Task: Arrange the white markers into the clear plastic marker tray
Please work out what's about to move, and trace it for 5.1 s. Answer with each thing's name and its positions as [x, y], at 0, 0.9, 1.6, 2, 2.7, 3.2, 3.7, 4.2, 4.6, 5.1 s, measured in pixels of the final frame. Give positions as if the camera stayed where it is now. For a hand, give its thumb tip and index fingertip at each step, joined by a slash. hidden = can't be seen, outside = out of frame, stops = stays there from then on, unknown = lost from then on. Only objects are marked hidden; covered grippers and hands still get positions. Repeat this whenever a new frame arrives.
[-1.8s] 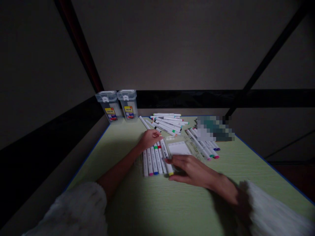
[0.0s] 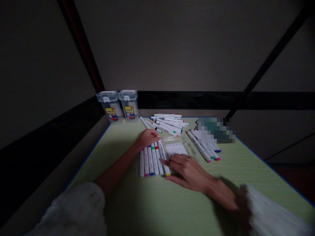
white marker with yellow end: [164, 157] [164, 149] [172, 142] [199, 167] [203, 131] [200, 128] [206, 141] stops
left hand: [160, 139]/[159, 138] [157, 132]/[155, 131] [159, 127]/[156, 129] [176, 141]/[176, 144] [174, 143]/[177, 145] [170, 141]/[172, 141] [169, 141]/[171, 142] [169, 141]/[171, 142] [168, 141]/[169, 141] [165, 138]/[167, 138]
right hand: [166, 179]/[162, 163] [171, 168]/[168, 161] [183, 159]/[180, 155] [184, 157]/[182, 152] [193, 143]/[192, 143] [202, 140]/[203, 139] [208, 146]/[207, 143] [209, 146]/[209, 148] [208, 147]/[209, 148] [205, 146]/[205, 142]

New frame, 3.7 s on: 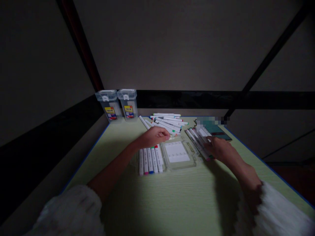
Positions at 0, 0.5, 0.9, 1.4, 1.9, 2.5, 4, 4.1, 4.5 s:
white marker with dark blue end: [145, 123] [145, 123] [145, 123] [145, 123] [145, 123] [145, 124] hidden [148, 133] [149, 129]
left hand: [168, 140]/[170, 140] [168, 139]/[170, 140] [167, 139]/[168, 139] [165, 136]/[166, 137] [148, 128]/[150, 128] [143, 134]/[150, 127] unknown
right hand: [206, 145]/[205, 141] [207, 145]/[208, 146] [207, 145]/[207, 147] [204, 144]/[203, 141] [190, 145]/[195, 151] [185, 150]/[189, 156] stops

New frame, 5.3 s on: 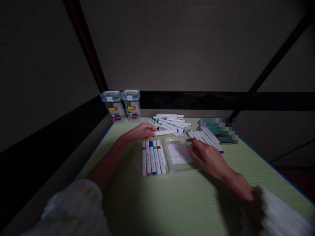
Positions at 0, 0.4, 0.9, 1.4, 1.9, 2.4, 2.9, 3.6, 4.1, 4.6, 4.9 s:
white marker with dark blue end: [165, 132] [176, 145] [176, 145] [175, 140] [174, 140] [175, 139] [170, 141] [167, 151] [166, 154] stops
left hand: [155, 135]/[156, 135] [162, 145]/[164, 146] [163, 143]/[164, 145] [159, 134]/[159, 134] [158, 132]/[158, 134] [159, 131]/[159, 132] [158, 128]/[158, 124] [162, 135]/[161, 132] [163, 141]/[163, 135] stops
right hand: [189, 150]/[187, 144] [186, 151]/[184, 144] [186, 150]/[186, 150] [187, 148]/[189, 150] [187, 149]/[188, 151] [187, 149]/[189, 151] [181, 158]/[179, 156] [169, 170]/[176, 167] [165, 174]/[166, 153] [165, 174]/[164, 155] [165, 175]/[164, 155]

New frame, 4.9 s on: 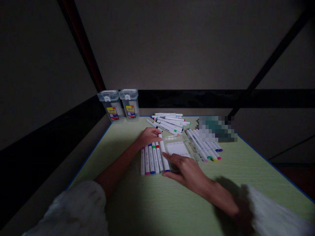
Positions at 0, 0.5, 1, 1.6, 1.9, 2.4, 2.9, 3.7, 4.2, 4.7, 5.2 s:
white marker with dark blue end: [164, 154] [164, 155] [164, 154] [164, 154] [164, 154] [163, 155] [164, 154] [163, 152] [164, 148] [164, 147] [164, 145]
left hand: [162, 141]/[161, 135] [161, 140]/[161, 135] [161, 138]/[162, 136] [160, 138]/[161, 135] [161, 138]/[161, 135] [161, 138]/[161, 136] [159, 133]/[161, 136] [158, 132]/[160, 136] [158, 131]/[158, 132] [157, 130]/[157, 130] [157, 129]/[155, 129]
right hand: [164, 175]/[163, 155] [164, 175]/[163, 154] [164, 174]/[163, 154] [163, 174]/[163, 156] [163, 175]/[163, 156] [164, 174]/[163, 156] [164, 174]/[163, 156] [165, 172]/[163, 153] [167, 167]/[166, 154] [169, 165]/[172, 165] [174, 161]/[173, 159]

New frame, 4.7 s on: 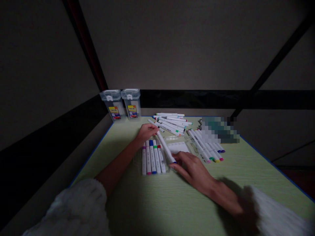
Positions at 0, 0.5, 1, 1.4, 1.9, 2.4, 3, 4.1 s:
white marker with dark blue end: [166, 147] [166, 144] [170, 143] [170, 143] [171, 143] [172, 145] [193, 130] [199, 142]
right hand: [171, 165]/[174, 165] [176, 161]/[175, 159] [179, 155]/[179, 155] [180, 153]/[182, 154] [179, 153]/[186, 157] [181, 156]/[189, 160] [198, 144]/[205, 151] [206, 150]/[214, 155]

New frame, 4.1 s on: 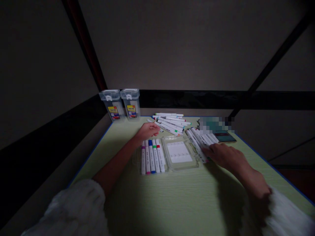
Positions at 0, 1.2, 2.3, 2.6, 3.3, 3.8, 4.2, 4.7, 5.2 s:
white marker with black band: [156, 126] [156, 126] [156, 126] [155, 125] [152, 128] [150, 131] [151, 135] stops
left hand: [159, 130]/[160, 130] [157, 130]/[159, 130] [158, 135]/[162, 131] [158, 136]/[163, 131] [158, 136]/[163, 132] [159, 136]/[164, 133] [159, 135]/[162, 128] [150, 134]/[150, 135] [149, 135]/[150, 136]
right hand: [204, 149]/[212, 155] [204, 147]/[213, 152] [174, 164]/[180, 167] [175, 164]/[180, 168] stops

